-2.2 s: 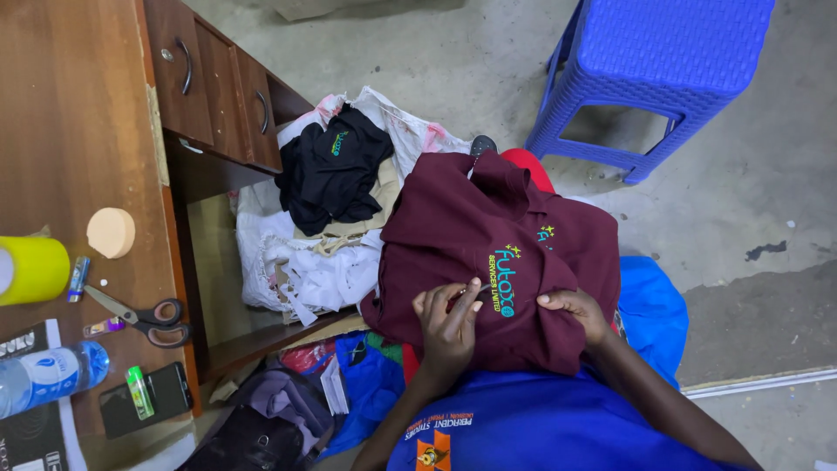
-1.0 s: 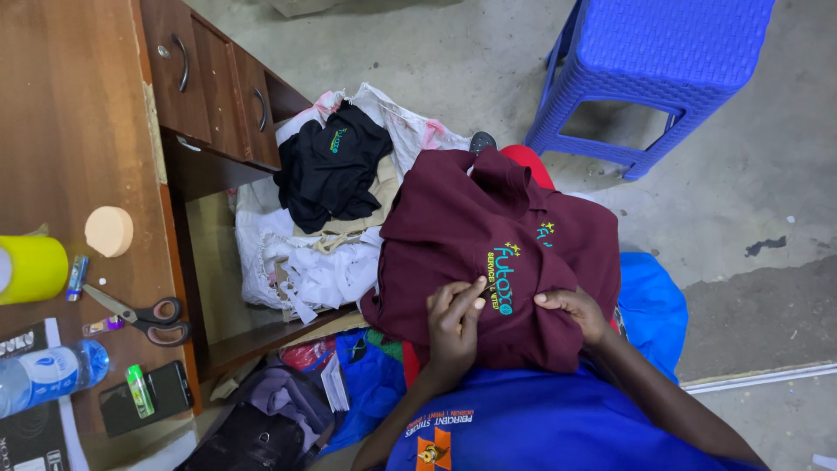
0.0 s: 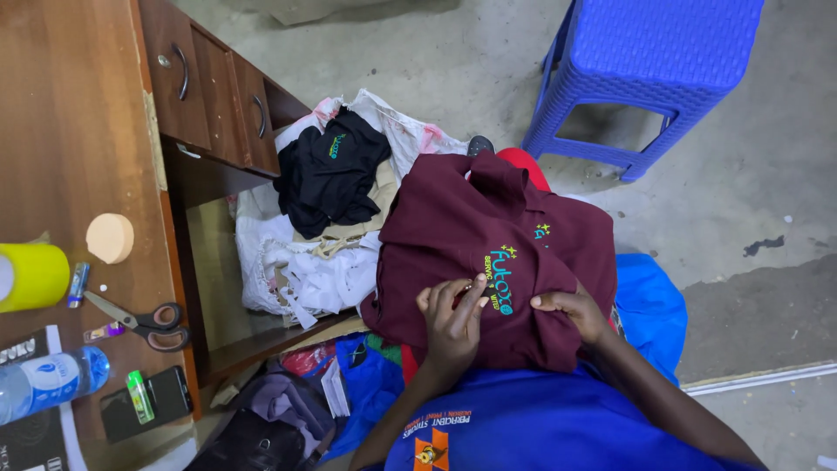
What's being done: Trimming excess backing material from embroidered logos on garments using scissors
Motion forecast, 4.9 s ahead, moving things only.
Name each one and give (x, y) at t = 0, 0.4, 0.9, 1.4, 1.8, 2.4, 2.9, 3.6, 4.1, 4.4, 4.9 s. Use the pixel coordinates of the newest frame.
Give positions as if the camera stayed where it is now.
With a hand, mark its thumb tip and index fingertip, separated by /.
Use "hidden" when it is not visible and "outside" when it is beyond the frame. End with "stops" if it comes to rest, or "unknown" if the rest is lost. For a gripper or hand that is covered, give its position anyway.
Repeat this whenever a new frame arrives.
maroon embroidered polo shirt: (475, 262) (475, 262) (475, 262) (476, 261) (476, 262) (476, 261) (474, 263) (467, 262) (468, 249) (562, 282) (489, 255)
small dark thread snips: (479, 290) (480, 290) (481, 287) (481, 285) (483, 283) (483, 286) (483, 284) hidden hidden hidden (383, 284)
left hand: (484, 298)/(484, 277) (484, 298)/(485, 276) (485, 296)/(491, 277) (481, 293)/(489, 273) (484, 291)/(494, 271) (482, 293)/(485, 273) (484, 290)/(489, 273) (512, 392)/(529, 367) (495, 278)/(511, 257) (425, 268)/(433, 252) (400, 293)/(423, 289)
right hand: (536, 301)/(532, 282) (539, 300)/(539, 284) (552, 301)/(551, 289) (550, 301)/(546, 288) (553, 301)/(549, 286) (550, 301)/(547, 286) (546, 299)/(547, 288) (537, 306)/(527, 285) (545, 306)/(534, 278) (729, 359)/(674, 324) (557, 200)/(557, 170)

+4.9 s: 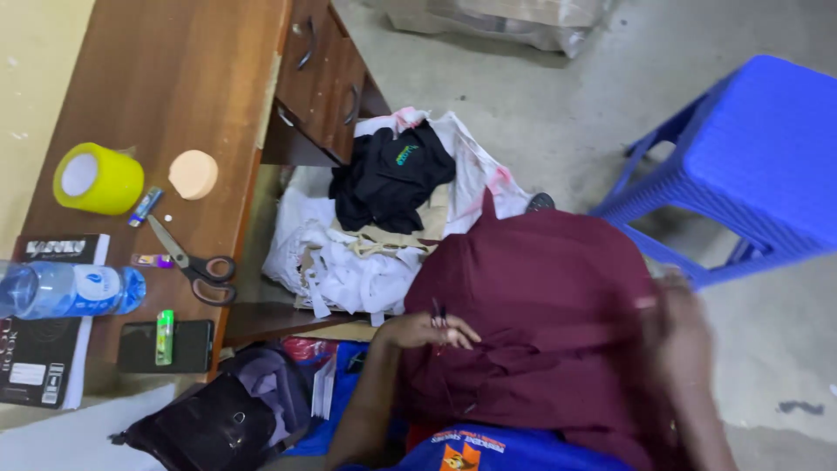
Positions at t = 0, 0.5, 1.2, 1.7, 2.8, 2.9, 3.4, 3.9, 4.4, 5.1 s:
maroon embroidered polo shirt: (543, 327) (627, 306) stops
black embroidered shirt: (398, 174) (399, 159) (411, 155) (501, 280) (546, 314) (539, 321) (567, 332) (551, 329) (553, 328) (546, 330)
small dark thread snips: (439, 321) hidden hidden hidden (492, 323) (503, 330) (573, 376) (562, 376) (564, 380) (555, 373)
left hand: (455, 337)/(476, 340) (417, 214)/(434, 206) (400, 164)/(409, 170) (568, 395)/(578, 406) (507, 320)/(509, 316) (497, 319)/(502, 316) (573, 390)/(588, 352) (557, 382)/(567, 358) (555, 388)/(567, 363) (546, 379)/(556, 360)
right hand: (647, 306)/(656, 277) (511, 327)/(510, 312) (527, 255)/(518, 261) (571, 323)/(569, 310) (557, 340)/(560, 341) (555, 362)/(555, 354) (607, 375)/(591, 342) (600, 365)/(585, 355) (603, 365)/(586, 353) (590, 371)/(579, 362)

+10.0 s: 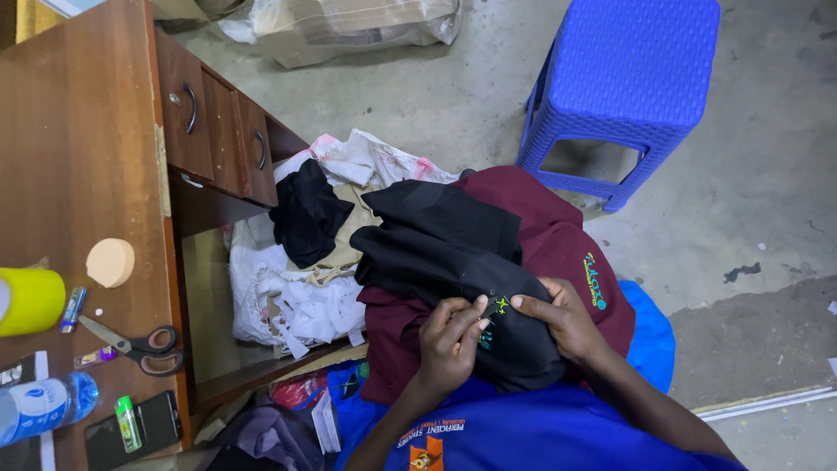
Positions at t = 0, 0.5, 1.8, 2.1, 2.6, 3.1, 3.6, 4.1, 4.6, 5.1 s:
small dark thread snips: (484, 311) hidden hidden (469, 301) (478, 308) (480, 311) (475, 309) stops
left hand: (481, 318)/(482, 299) (491, 361)/(513, 364) (519, 353)/(527, 315) (474, 312)/(474, 276) (478, 322)/(481, 290) (482, 321)/(483, 290) (477, 318)/(479, 293) (474, 319)/(480, 301) (474, 326)/(479, 303) (469, 318)/(479, 295)
right hand: (513, 301)/(511, 304) (537, 281)/(518, 275) (548, 285)/(526, 273) (541, 283)/(525, 262) (540, 284)/(525, 264) (534, 285)/(519, 267) (535, 286)/(521, 271) (535, 289)/(518, 273) stops

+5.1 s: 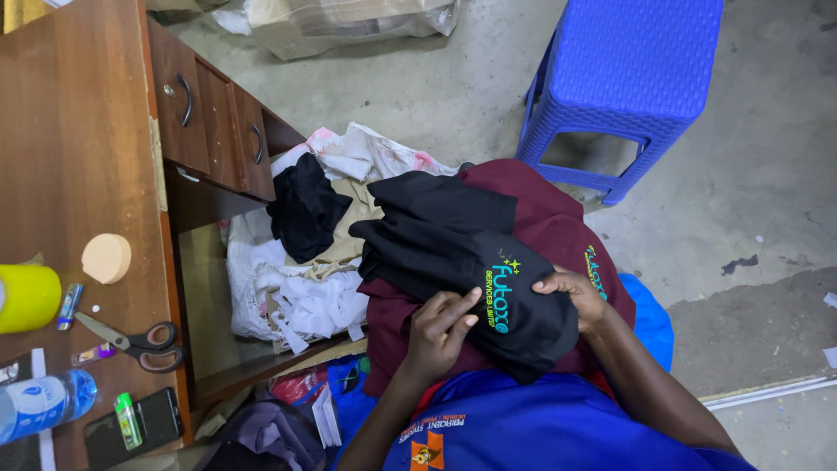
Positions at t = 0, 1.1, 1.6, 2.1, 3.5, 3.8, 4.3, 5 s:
left hand: (472, 312)/(482, 289) (473, 316)/(482, 299) (479, 315)/(488, 302) (473, 313)/(481, 300) (478, 314)/(486, 295) (473, 315)/(481, 298) (478, 314)/(486, 299) (489, 318)/(493, 296)
right hand: (533, 286)/(519, 271) (537, 287)/(521, 272) (539, 289)/(522, 280) (541, 291)/(523, 280) (538, 295)/(525, 282) (541, 291)/(527, 280) (542, 294)/(527, 280) (532, 302)/(533, 299)

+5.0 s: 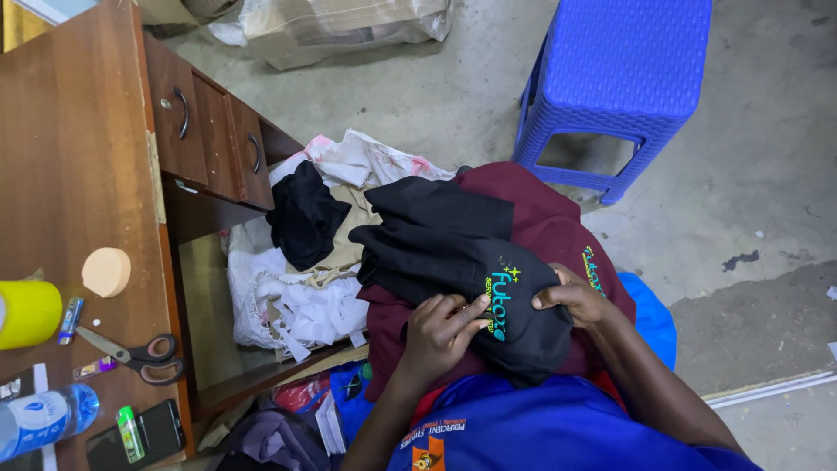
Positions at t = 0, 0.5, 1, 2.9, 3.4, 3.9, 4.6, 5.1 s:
black embroidered shirt: (462, 263) (461, 262) (461, 261) (466, 285) (456, 255) (585, 247) stops
black embroidered shirt: (306, 216) (306, 216) (306, 216) (272, 187) (270, 180) (345, 226) (449, 246) (467, 255)
left hand: (486, 320)/(488, 299) (484, 316)/(489, 302) (497, 355)/(485, 295) (315, 197)/(310, 200) (299, 182)/(308, 179) (444, 285)/(457, 292) (449, 300)/(452, 278) (423, 254)/(409, 265)
right hand: (528, 304)/(529, 301) (528, 308)/(528, 303) (534, 310)/(529, 300) (470, 275)/(468, 260) (441, 225)/(444, 229) (414, 179)/(401, 197) (458, 383)/(476, 379) (451, 298)/(449, 309)

